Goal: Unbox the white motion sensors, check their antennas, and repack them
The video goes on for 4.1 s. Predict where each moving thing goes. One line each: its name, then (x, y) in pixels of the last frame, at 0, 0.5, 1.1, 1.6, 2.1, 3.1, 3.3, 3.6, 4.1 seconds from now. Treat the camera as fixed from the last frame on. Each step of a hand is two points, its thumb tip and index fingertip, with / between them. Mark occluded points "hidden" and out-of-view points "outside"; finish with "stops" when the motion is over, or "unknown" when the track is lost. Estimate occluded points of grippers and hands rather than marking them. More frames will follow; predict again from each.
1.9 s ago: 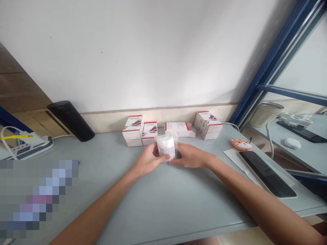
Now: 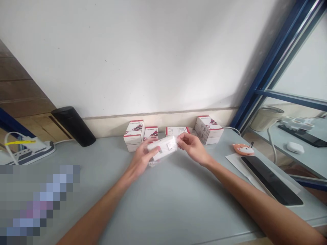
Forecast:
white motion sensor in clear plastic wrap: (162, 148) (164, 142) (156, 149) (176, 137) (211, 115) hidden hidden hidden hidden
white and red sensor box: (177, 131) (177, 131) (177, 131) (158, 133) (182, 122) (165, 152) (161, 149) (163, 150) (167, 156)
left hand: (161, 147)/(160, 141) (155, 146)/(158, 150) (152, 137)/(156, 152) (176, 129)/(175, 135) (195, 129)/(192, 115) (170, 154)/(164, 139) (166, 150)/(159, 137) (169, 153)/(159, 153) (164, 151)/(159, 151)
right hand: (176, 139)/(178, 144) (175, 140)/(177, 145) (165, 164)/(162, 161) (170, 149)/(175, 122) (201, 117)/(221, 105) (170, 156)/(165, 138) (188, 137)/(185, 126) (176, 149)/(173, 145) (181, 148)/(175, 147)

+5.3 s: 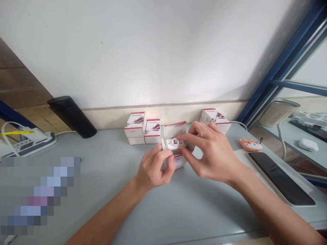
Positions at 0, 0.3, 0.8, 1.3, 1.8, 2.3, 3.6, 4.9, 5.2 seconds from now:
white and red sensor box: (175, 157) (176, 158) (177, 155) (178, 156) (177, 155) (177, 155) (175, 152) (155, 125) (151, 124)
left hand: (168, 156)/(174, 158) (167, 156)/(174, 156) (171, 154)/(175, 146) (171, 154)/(174, 149) (172, 154)/(177, 146) (172, 151)/(173, 141) (167, 141)/(166, 134) (136, 127)/(127, 121) (136, 127)/(128, 122)
right hand: (183, 146)/(177, 141) (182, 146)/(177, 144) (201, 134)/(191, 124) (184, 140)/(185, 143) (186, 135)/(182, 128) (183, 139)/(183, 124) (177, 148)/(176, 128) (151, 146)/(146, 133) (145, 138)/(142, 125)

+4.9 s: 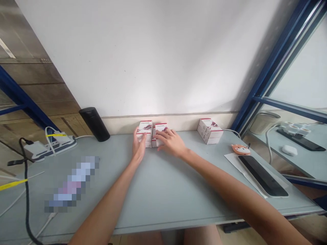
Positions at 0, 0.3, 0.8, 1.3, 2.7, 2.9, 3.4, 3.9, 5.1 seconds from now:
white and red sensor box: (211, 127) (211, 127) (211, 127) (211, 127) (211, 127) (209, 127) (208, 126) (184, 128) (173, 147)
left hand: (146, 132)/(138, 127) (146, 133)/(138, 128) (150, 138)/(140, 127) (152, 139)/(142, 126) (154, 140)/(152, 128) (164, 146)/(169, 139) (166, 150)/(173, 145) (174, 145)/(171, 136) (174, 153)/(169, 134)
right hand: (158, 148)/(153, 138) (153, 142)/(151, 131) (159, 141)/(164, 126) (161, 140)/(166, 126) (196, 124)/(197, 117) (204, 127)/(211, 121) (205, 128)/(210, 122) (193, 125)/(184, 127) (187, 138)/(182, 140)

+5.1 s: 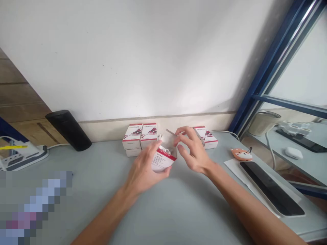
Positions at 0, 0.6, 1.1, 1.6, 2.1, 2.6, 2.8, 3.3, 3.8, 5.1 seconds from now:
white and red sensor box: (162, 159) (162, 157) (161, 158) (161, 158) (157, 161) (155, 159) (156, 159) (156, 158) (155, 159) (173, 129)
small white mounting bracket: hidden (175, 136) (189, 140) (193, 143) (198, 146) stops
tiny white swivel joint: hidden hidden hidden hidden hidden (173, 157) (187, 144) hidden hidden (186, 149)
left hand: (165, 164)/(159, 142) (161, 163)/(161, 142) (164, 164)/(159, 149) (161, 161)/(165, 148) (156, 165)/(162, 148) (155, 165)/(160, 146) (155, 164)/(161, 147) (157, 164)/(160, 147) (156, 162)/(159, 146) (182, 138)/(184, 120)
right hand: (180, 146)/(175, 149) (182, 136)/(179, 139) (192, 139)/(190, 142) (175, 152)/(170, 156) (173, 161)/(168, 163) (173, 156)/(172, 158) (187, 143)/(185, 145) (180, 141)/(179, 141) (169, 154)/(169, 155) unknown

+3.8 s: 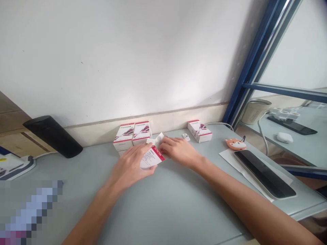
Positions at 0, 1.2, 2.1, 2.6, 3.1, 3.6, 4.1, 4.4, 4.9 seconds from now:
white and red sensor box: (151, 157) (167, 126) (168, 134) stops
white motion sensor with antenna: hidden hidden (180, 127) (164, 162) (163, 158) (164, 155) (154, 156) stops
clear plastic bag: hidden hidden (180, 126) (164, 159) (167, 151) (178, 136) (170, 130) stops
left hand: (150, 161)/(151, 145) (175, 134)/(176, 115) (172, 134)/(168, 125) (160, 156)/(165, 151) (155, 149)/(169, 155) (156, 152)/(163, 155) (149, 155)/(153, 153) stops

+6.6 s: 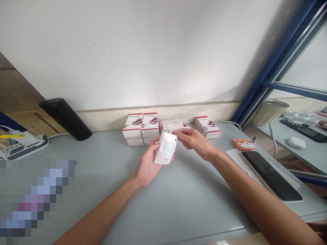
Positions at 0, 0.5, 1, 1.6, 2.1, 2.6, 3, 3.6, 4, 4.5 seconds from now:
white motion sensor with antenna: (166, 148) (168, 150) (171, 157) (170, 159) (168, 155) (160, 150) (159, 147) (159, 146) (160, 147) (161, 150)
clear plastic bag: (174, 125) (174, 125) (174, 125) (174, 125) (174, 125) (174, 125) (173, 125) (187, 125) (183, 127) (181, 128)
left hand: (162, 143)/(167, 139) (161, 146)/(169, 142) (167, 150)/(179, 154) (165, 153)/(177, 153) (162, 150)/(173, 150) (155, 146)/(166, 144) (154, 145)/(165, 142) (153, 145)/(163, 141) (154, 146)/(164, 142) (155, 145)/(167, 144)
right hand: (175, 133)/(179, 142) (186, 121)/(186, 127) (223, 104)/(222, 108) (221, 106)/(220, 108) (198, 115)/(196, 120) (178, 138)/(171, 133) (185, 126)/(184, 121) (202, 118)/(206, 116) (200, 122)/(203, 116) (197, 124)/(199, 119)

